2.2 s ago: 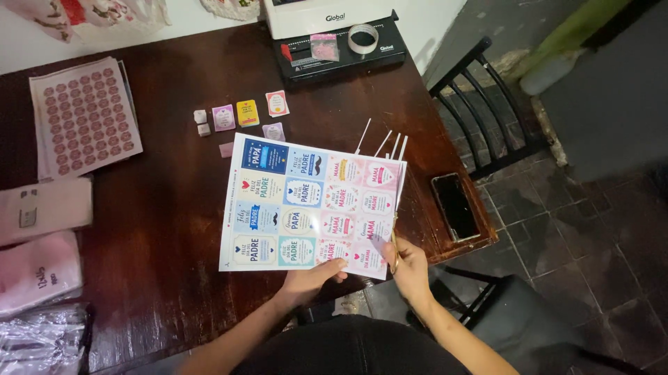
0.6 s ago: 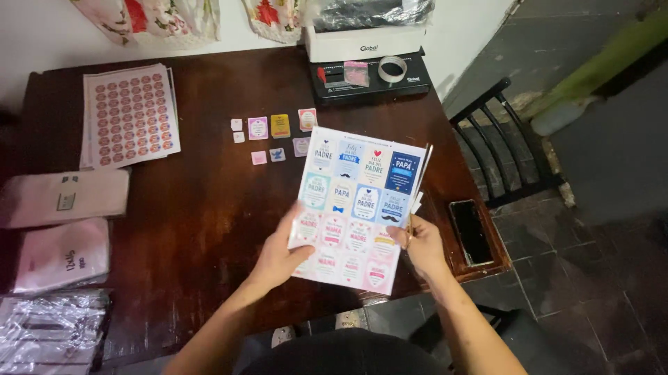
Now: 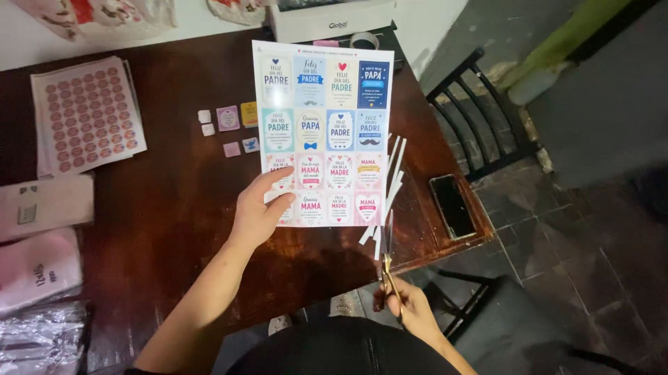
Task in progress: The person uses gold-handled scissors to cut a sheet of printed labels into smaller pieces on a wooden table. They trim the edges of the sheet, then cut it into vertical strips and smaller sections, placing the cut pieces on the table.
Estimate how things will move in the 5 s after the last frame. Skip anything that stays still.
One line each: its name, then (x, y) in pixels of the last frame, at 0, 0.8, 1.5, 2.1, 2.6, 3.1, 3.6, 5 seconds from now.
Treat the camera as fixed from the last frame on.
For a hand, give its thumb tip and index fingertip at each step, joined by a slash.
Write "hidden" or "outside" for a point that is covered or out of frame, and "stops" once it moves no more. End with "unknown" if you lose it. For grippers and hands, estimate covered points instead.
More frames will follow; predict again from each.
sheet of printed labels: (324, 138) (325, 141) (323, 141) (321, 141) (319, 141) (318, 139) (314, 139) (321, 170)
gold-handled scissors: (386, 262) (388, 252) (386, 252) (385, 252) stops
left hand: (293, 198)/(290, 170) (294, 203)/(291, 175) (290, 203)/(288, 176) (288, 203)/(286, 176) (287, 204)/(285, 176) (286, 204)/(284, 176) (284, 203)/(281, 175) (283, 224)/(284, 197)
right hand: (392, 301)/(382, 295) (391, 290)/(379, 286) (392, 290)/(376, 287) (390, 289)/(374, 288) (390, 289)/(374, 287) (389, 291)/(376, 288) (380, 282)/(377, 288) (387, 280)/(366, 277)

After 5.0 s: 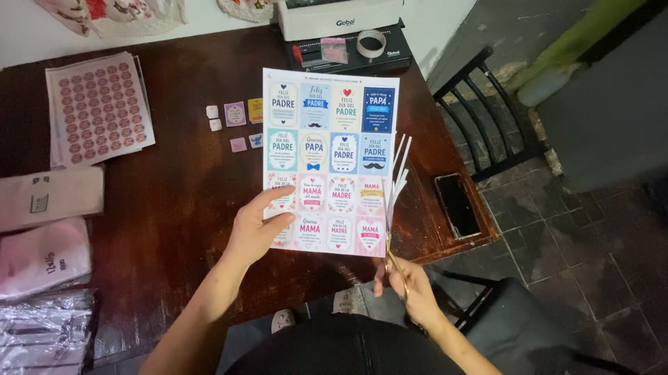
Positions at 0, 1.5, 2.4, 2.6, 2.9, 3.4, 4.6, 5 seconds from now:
sheet of printed labels: (329, 165) (326, 165) (338, 184) (338, 183) (337, 185) (335, 186) (351, 206) (349, 208)
gold-handled scissors: (388, 244) (389, 249) (395, 226) (395, 226) (395, 228) (395, 229) (407, 221) (408, 218)
left hand: (291, 218)/(292, 191) (292, 222)/(291, 196) (294, 235)/(296, 208) (295, 235)/(297, 209) (296, 235)/(298, 210) (295, 236)/(297, 211) (302, 249)/(307, 224) (301, 252)/(306, 227)
right hand: (393, 276)/(372, 273) (379, 273)/(377, 280) (387, 254)/(381, 262) (385, 257)/(378, 255) (382, 259)/(376, 258) (381, 259)/(377, 262) (393, 244)/(384, 242) (394, 237)/(386, 236)

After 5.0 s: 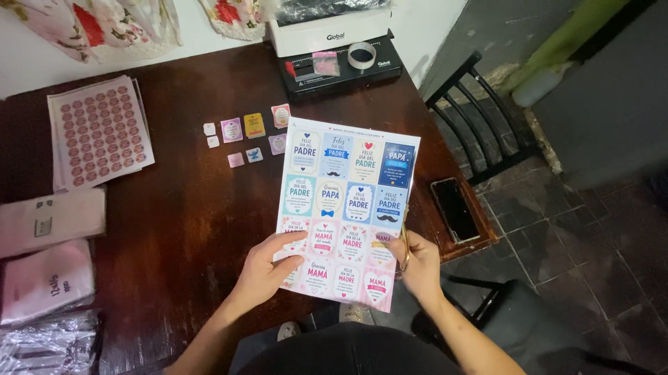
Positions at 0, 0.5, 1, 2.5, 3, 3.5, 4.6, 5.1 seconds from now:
sheet of printed labels: (345, 215) (345, 218) (333, 200) (294, 183) (288, 186) (289, 187) (286, 187) (282, 187)
gold-handled scissors: (405, 221) (406, 209) (431, 151) (397, 257) (396, 257) (394, 258) stops
left hand: (300, 260)/(304, 235) (302, 262)/(306, 237) (277, 239)/(287, 218) (239, 228)/(240, 212) (237, 232)/(238, 216) stops
right hand: (391, 240)/(384, 240) (395, 226)/(387, 230) (404, 180)/(415, 174) (395, 293)/(391, 291) (395, 292)/(391, 292) (396, 295)/(390, 296) (391, 295)/(393, 300) (385, 294)/(391, 301)

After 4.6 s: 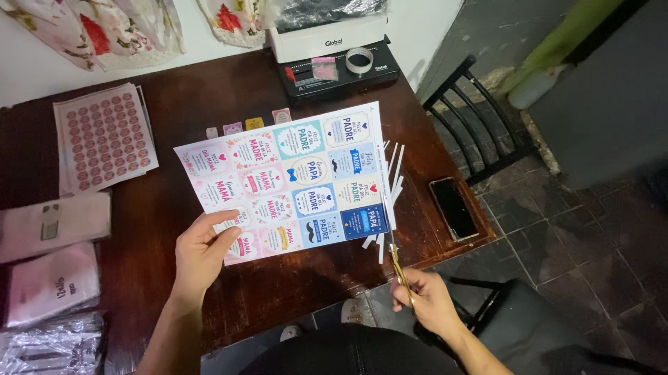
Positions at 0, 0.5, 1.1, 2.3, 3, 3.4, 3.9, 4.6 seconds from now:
sheet of printed labels: (287, 185) (283, 185) (287, 197) (293, 203) (306, 218) (305, 217) (308, 224) (310, 211)
gold-handled scissors: (394, 253) (391, 254) (387, 247) (390, 244) (398, 231) (395, 232) (397, 226) (418, 179)
left hand: (237, 231)/(238, 215) (235, 230)/(236, 214) (235, 239)/(238, 223) (238, 241)/(242, 226) (247, 251)/(251, 236) (247, 250)/(251, 236) (249, 254)/(254, 239) (249, 237)/(254, 222)
right hand: (393, 289)/(395, 295) (387, 289)/(393, 296) (388, 280)/(378, 276) (383, 274)/(387, 282) (389, 263)/(380, 261) (385, 262)/(381, 262) (385, 256)/(381, 253) (399, 210)/(403, 213)

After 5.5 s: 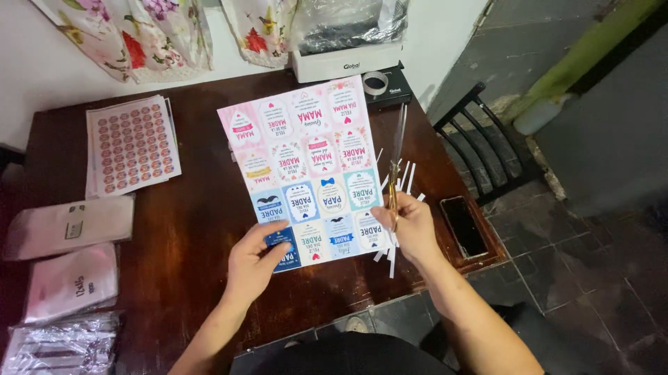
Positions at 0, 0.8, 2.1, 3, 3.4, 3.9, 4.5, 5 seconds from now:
sheet of printed labels: (305, 177) (301, 163) (303, 168) (303, 168) (301, 167) (297, 167) (313, 186) (313, 187)
gold-handled scissors: (395, 172) (385, 272) (384, 271) (385, 271) (383, 271) (382, 269) (384, 260) (386, 261)
left hand: (288, 246)/(287, 226) (276, 232)/(276, 210) (278, 236)/(278, 215) (278, 237)/(278, 215) (277, 237)/(276, 215) (274, 238)/(275, 216) (281, 251)/(282, 229) (282, 252)/(284, 231)
right hand: (374, 210)/(375, 208) (385, 312)/(381, 313) (383, 310)/(381, 311) (384, 311)/(383, 314) (382, 307)/(382, 315) (378, 308)/(381, 313) (379, 296)/(378, 300) (378, 293)/(378, 297)

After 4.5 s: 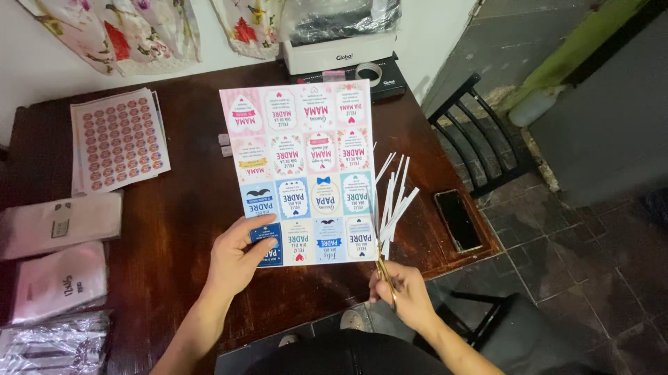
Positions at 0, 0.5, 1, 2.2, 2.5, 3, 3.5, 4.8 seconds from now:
sheet of printed labels: (304, 175) (304, 176) (302, 176) (315, 195) (325, 210) (324, 211) (323, 210) (338, 223)
gold-handled scissors: (379, 248) (380, 249) (379, 250) (383, 241) (391, 229) (390, 230) (389, 228) (402, 216)
left hand: (273, 242)/(274, 220) (275, 244)/(276, 222) (273, 244)/(274, 222) (280, 258)/(282, 237) (283, 268)/(287, 247) (282, 268)/(287, 247) (283, 268)/(287, 247) (291, 275)/(297, 254)
right hand: (374, 285)/(373, 288) (373, 281)/(374, 285) (369, 280)/(371, 284) (371, 269)/(370, 273) (378, 257)/(370, 251) (375, 256)/(373, 254) (375, 255)/(374, 256) (388, 238)/(384, 246)

